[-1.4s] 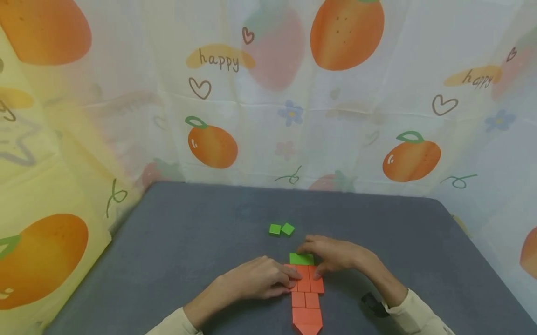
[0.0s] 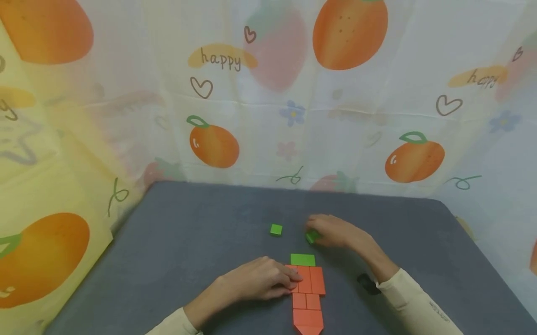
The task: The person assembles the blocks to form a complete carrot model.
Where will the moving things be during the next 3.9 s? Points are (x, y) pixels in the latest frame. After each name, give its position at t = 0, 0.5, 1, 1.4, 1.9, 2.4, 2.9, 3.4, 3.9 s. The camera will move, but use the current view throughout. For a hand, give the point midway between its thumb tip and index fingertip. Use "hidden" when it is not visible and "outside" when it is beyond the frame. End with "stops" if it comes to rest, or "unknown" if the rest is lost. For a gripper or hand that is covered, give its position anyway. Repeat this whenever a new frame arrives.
small green square block: (313, 236) (319, 251) stops
small green square block: (276, 230) (276, 230) (276, 230) (276, 230) (276, 230) (276, 230) (277, 231) (276, 231) (286, 245)
left hand: (287, 290) (288, 291) (288, 291) (288, 291) (288, 290) (288, 290) (273, 234) (273, 234) (284, 246)
right hand: (305, 239) (311, 254) (311, 254) (313, 252) (318, 277) (319, 282) stops

